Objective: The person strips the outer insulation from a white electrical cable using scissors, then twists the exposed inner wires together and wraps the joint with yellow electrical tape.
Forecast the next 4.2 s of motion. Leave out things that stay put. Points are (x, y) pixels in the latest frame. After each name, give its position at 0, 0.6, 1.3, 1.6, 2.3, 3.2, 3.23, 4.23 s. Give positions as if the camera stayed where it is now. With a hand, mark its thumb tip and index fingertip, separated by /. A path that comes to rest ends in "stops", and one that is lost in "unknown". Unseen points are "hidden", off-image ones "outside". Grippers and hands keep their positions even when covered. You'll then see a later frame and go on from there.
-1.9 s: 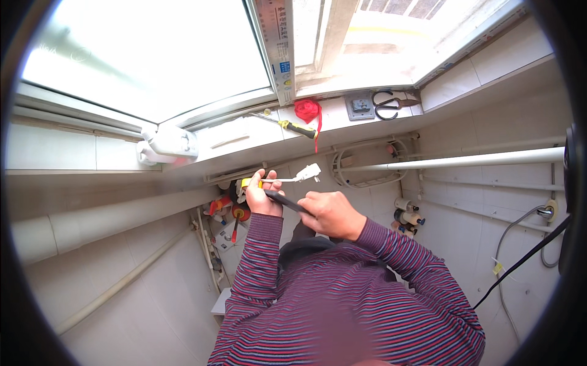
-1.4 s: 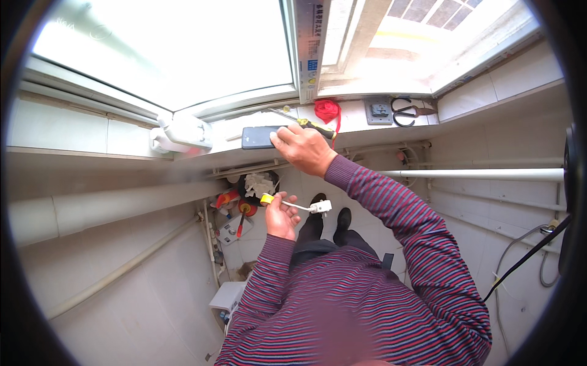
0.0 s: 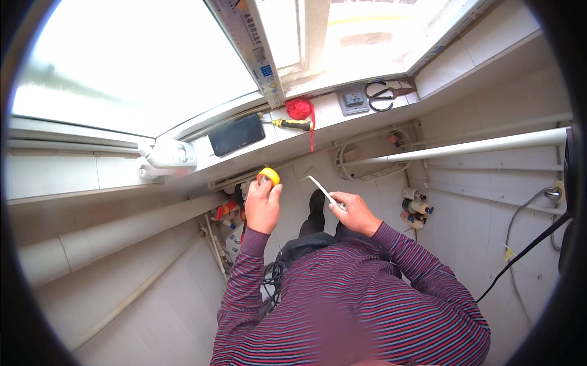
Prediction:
white electrical cable with plug: (325, 191) (356, 200) (359, 248) (333, 255) (316, 197) (187, 254) (181, 262) (397, 192)
black-handled scissors: (386, 94) (386, 94) (386, 94) (386, 94) (382, 93) (387, 89) (387, 90) (417, 226)
roll of yellow electrical tape: (269, 176) (327, 111) stops
left hand: (279, 188)/(274, 181) (337, 131)/(335, 125) (297, 204)/(301, 202) (301, 223)/(315, 220) (325, 214)/(327, 203) (199, 263)/(197, 244) (197, 269)/(193, 247) (390, 218)/(396, 206)
right hand: (332, 206)/(330, 199) (359, 220)/(359, 212) (427, 284)/(428, 283) (394, 234)/(395, 225) (374, 88)/(376, 94) (371, 86)/(373, 93) (372, 87)/(374, 94) (403, 241)/(411, 236)

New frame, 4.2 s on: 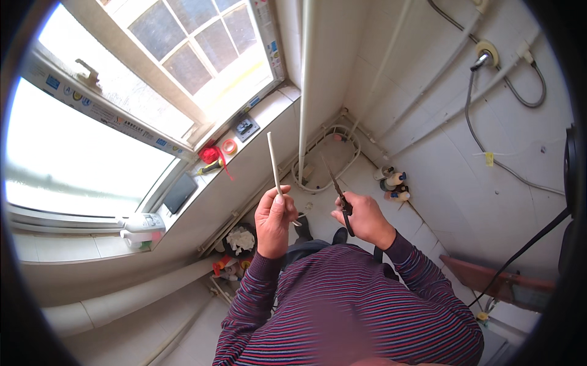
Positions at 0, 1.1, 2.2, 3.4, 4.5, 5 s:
white electrical cable with plug: (276, 174) (391, 167) (405, 193) (400, 186) (396, 183) (394, 190)
black-handled scissors: (340, 195) (424, 197) (403, 216) (399, 209) stops
left hand: (281, 198)/(287, 186) (385, 177)/(382, 183) (399, 203)/(401, 204) (397, 195)/(396, 200) (392, 195)/(394, 195) (390, 196)/(394, 193)
right hand: (333, 215)/(342, 206) (406, 211)/(422, 199) (396, 234)/(412, 217) (390, 229)/(406, 220) (385, 224)/(403, 218) (386, 228)/(400, 225)

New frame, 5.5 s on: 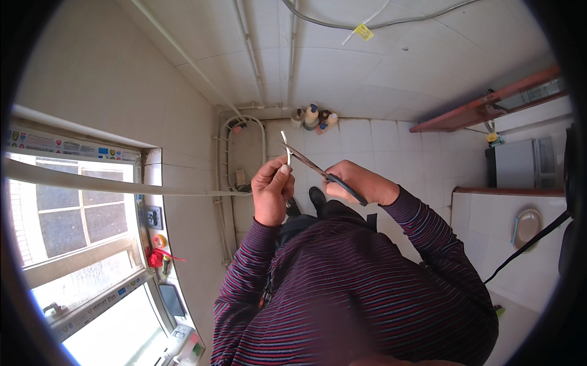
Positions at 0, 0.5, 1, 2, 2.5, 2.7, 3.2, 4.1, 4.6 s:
white electrical cable with plug: (289, 156) (282, 141) (284, 134) (282, 138) (284, 139) (283, 140) (288, 140) (289, 135) (296, 139)
black-handled scissors: (322, 173) (305, 156) (305, 154) (306, 156) (305, 160) (308, 160) (314, 157) (310, 154) (331, 163)
left hand: (284, 166)/(289, 159) (285, 152)/(291, 151) (291, 151)/(296, 139) (288, 151)/(295, 148) (288, 153)/(296, 154) (288, 152)/(292, 154) (291, 149)/(294, 148) (295, 149)/(297, 149) (296, 150)/(293, 153)
right hand: (329, 191)/(339, 194) (316, 180)/(327, 157) (314, 178)/(326, 157) (317, 181)/(329, 156) (314, 186)/(326, 164) (319, 185)/(331, 166) (326, 182)/(336, 160) (321, 181)/(333, 161) (332, 182)/(339, 179)

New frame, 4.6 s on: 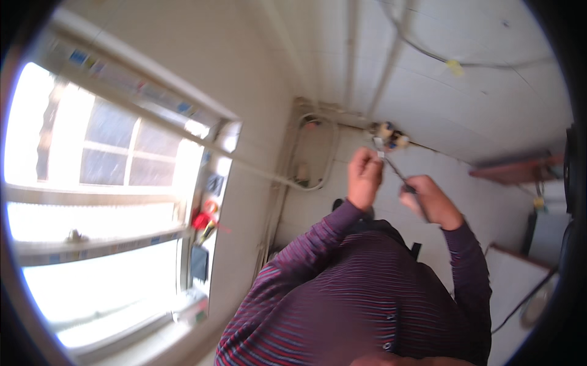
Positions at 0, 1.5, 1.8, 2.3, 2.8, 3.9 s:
black-handled scissors: (404, 181) (387, 171) (388, 169) (394, 175) stops
left hand: (377, 160)/(375, 162) (373, 160)/(378, 157) (375, 162)/(381, 156) (378, 160)/(382, 158) (380, 162)/(385, 153) (381, 165)/(382, 152)
right hand: (401, 199)/(406, 198) (388, 195)/(404, 182) (386, 194)/(404, 181) (398, 196)/(408, 193) (390, 192)/(406, 180) (395, 194)/(409, 183)

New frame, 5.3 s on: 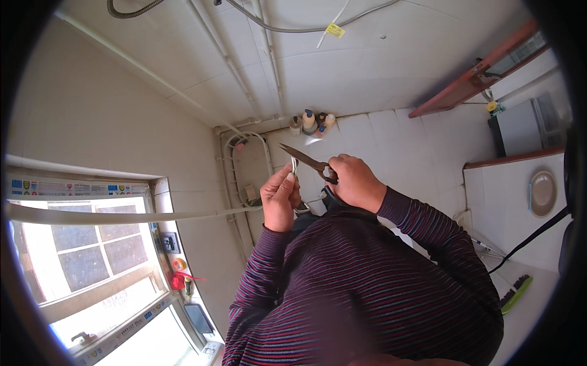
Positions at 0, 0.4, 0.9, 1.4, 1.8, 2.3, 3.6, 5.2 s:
white electrical cable with plug: (294, 167) (300, 167) (299, 167) (304, 171) (298, 151) (303, 151) (301, 142) (310, 142)
black-handled scissors: (317, 166) (314, 145) (311, 141) (311, 147) (316, 129) (326, 119) (333, 115) (339, 131)
left hand: (290, 177)/(294, 164) (295, 175)/(302, 173) (292, 171)/(301, 175) (294, 168)/(299, 176) (295, 158)/(291, 157) (293, 165)/(298, 174) (306, 157)/(309, 167) (309, 156)/(313, 151)
right hand: (327, 184)/(335, 173) (306, 162)/(311, 167) (305, 161)/(306, 167) (311, 160)/(315, 165) (307, 145)/(312, 154) (317, 135)/(320, 147) (322, 134)/(330, 142) (323, 152)/(325, 149)

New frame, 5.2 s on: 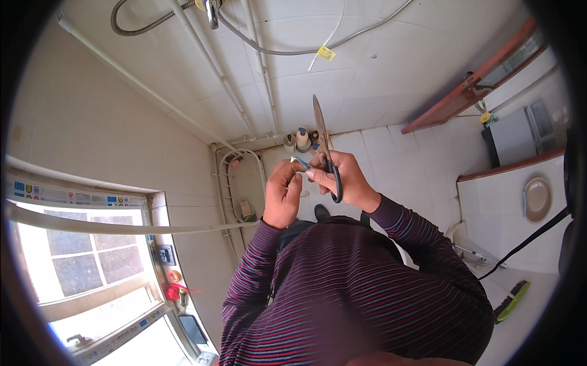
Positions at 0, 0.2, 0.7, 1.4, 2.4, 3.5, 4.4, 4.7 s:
white electrical cable with plug: (299, 163) (299, 168) (303, 162) (292, 159) (283, 149) (291, 141) (304, 164) (301, 159)
black-handled scissors: (327, 152) (328, 147) (326, 131) (320, 161) (310, 167) (314, 153) (323, 161) (326, 169)
left hand: (299, 176)/(302, 171) (300, 171)/(297, 159) (299, 168)/(307, 172) (280, 153)/(285, 147) (289, 152)/(292, 162) (288, 150)/(288, 149) (291, 170)/(299, 169) (322, 175)/(307, 173)
right hand: (311, 173)/(314, 169) (316, 166)/(317, 169) (313, 150)/(308, 154) (312, 181)/(313, 185) (312, 186)/(317, 169) (328, 173)/(326, 150) (341, 171)/(336, 152) (342, 183)/(336, 171)

